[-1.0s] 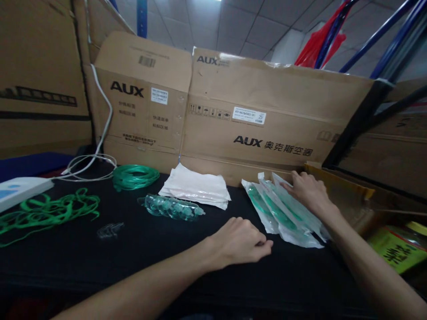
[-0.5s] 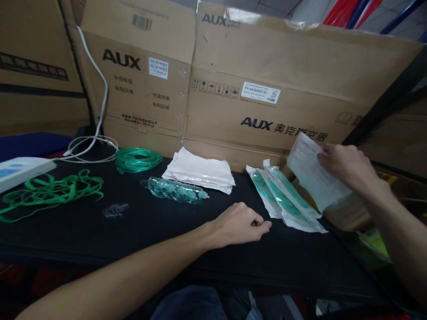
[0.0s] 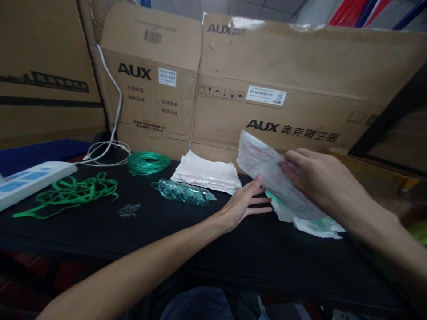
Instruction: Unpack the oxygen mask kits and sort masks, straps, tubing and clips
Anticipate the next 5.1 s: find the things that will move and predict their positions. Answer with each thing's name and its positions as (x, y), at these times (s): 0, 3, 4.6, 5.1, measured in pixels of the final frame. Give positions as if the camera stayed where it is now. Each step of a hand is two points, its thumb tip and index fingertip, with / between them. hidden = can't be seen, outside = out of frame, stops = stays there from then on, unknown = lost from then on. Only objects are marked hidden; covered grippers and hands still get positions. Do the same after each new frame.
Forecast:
white plastic kit pouch: (275, 176) (213, 161) (207, 167) (207, 167)
left hand: (260, 176)/(268, 181) (204, 148)/(187, 143) (258, 265)/(253, 256) unknown
right hand: (283, 166)/(287, 168) (306, 239)/(299, 244) unknown

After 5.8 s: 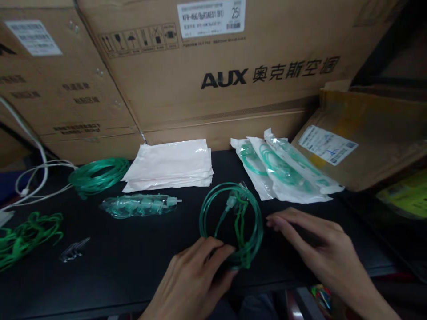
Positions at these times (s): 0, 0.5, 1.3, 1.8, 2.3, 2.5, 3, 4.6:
coiled green oxygen tubing: (231, 224) (233, 228) (203, 220) (199, 262) (197, 256) (198, 250) (201, 240) (200, 254)
clear green oxygen mask: (238, 210) (238, 213) (237, 218) (234, 263) (234, 266) (234, 268) (234, 265) hidden
green elastic strap: (242, 233) (241, 239) (244, 260) (239, 295) (213, 287) (217, 286) (216, 274) hidden
left hand: (230, 269)/(235, 253) (229, 273)/(234, 261) (170, 245)/(185, 235) (174, 271)/(176, 242) (210, 284)/(207, 285) (203, 276)/(206, 279) (196, 270)/(204, 273) (208, 288)/(216, 273)
right hand: (270, 219)/(264, 223) (237, 213)/(226, 212) (248, 230)/(221, 217) (244, 275)/(225, 252) (229, 291)/(232, 285) (229, 292)/(234, 289) (222, 286)/(219, 282) unknown

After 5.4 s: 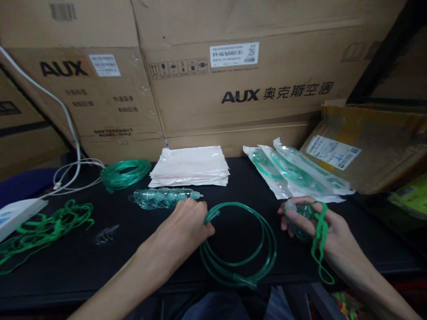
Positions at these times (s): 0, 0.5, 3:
clear green oxygen mask: (302, 219) (302, 220) (257, 229)
green elastic strap: (321, 240) (325, 238) (261, 269)
left hand: (203, 225)/(202, 223) (207, 214)/(214, 209) (264, 249)/(259, 220)

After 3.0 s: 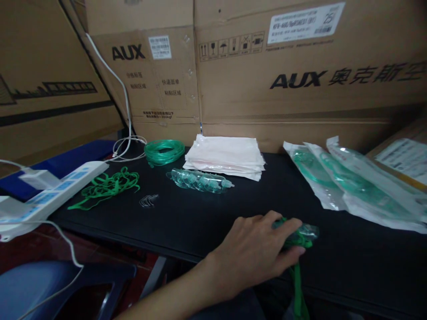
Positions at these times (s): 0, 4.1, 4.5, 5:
clear green oxygen mask: (298, 233) (291, 230) (282, 226) (303, 220)
green elastic strap: (298, 276) (278, 269) (262, 250) (273, 222)
left hand: (305, 256)/(301, 225) (288, 247)/(291, 214) (266, 229)/(285, 210) (279, 231)/(281, 217)

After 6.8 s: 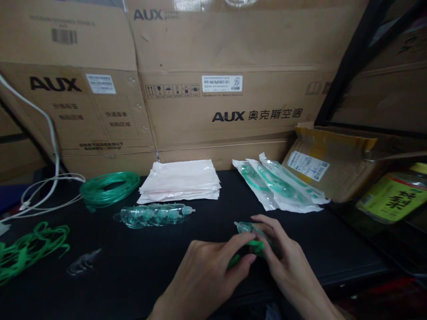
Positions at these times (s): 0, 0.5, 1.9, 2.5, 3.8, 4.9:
clear green oxygen mask: (254, 236) (255, 235) (250, 245) (265, 226) (251, 235) (234, 234)
green elastic strap: (246, 252) (248, 242) (232, 258) (238, 255) hidden hidden
left hand: (245, 256)/(249, 237) (237, 244)/(243, 240) (237, 254)/(236, 261) (237, 267)/(238, 280) (140, 213)/(139, 208) (219, 238)/(224, 242)
right hand: (257, 236)/(251, 219) (256, 230)/(250, 228) (249, 257)/(239, 231) (258, 234)/(260, 221) (252, 245)/(248, 224) (246, 255)/(231, 230)

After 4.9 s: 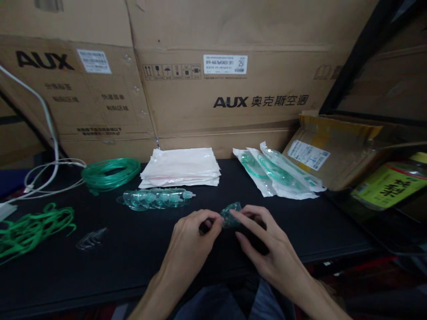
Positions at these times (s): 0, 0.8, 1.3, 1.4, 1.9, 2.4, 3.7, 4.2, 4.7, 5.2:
clear green oxygen mask: (233, 216) (242, 225) (231, 227) (231, 228) (234, 229) (233, 231) (235, 239) (229, 235) (223, 236) (225, 239)
left hand: (218, 219)/(223, 223) (230, 229)/(232, 227) (219, 229)/(220, 225) (218, 232)/(219, 227) (215, 231)/(214, 234) (221, 236)/(224, 237) (219, 235)/(216, 231) (213, 243)/(218, 222) (208, 243)/(213, 227) (208, 248)/(216, 232)
right hand: (243, 234)/(230, 211) (242, 231)/(234, 215) (224, 231)/(218, 216) (225, 235)/(218, 218) (228, 232)/(218, 224) (228, 231)/(217, 219) (228, 232)/(217, 233) (222, 245)/(222, 225) (221, 251)/(215, 231) (219, 249)/(216, 235)

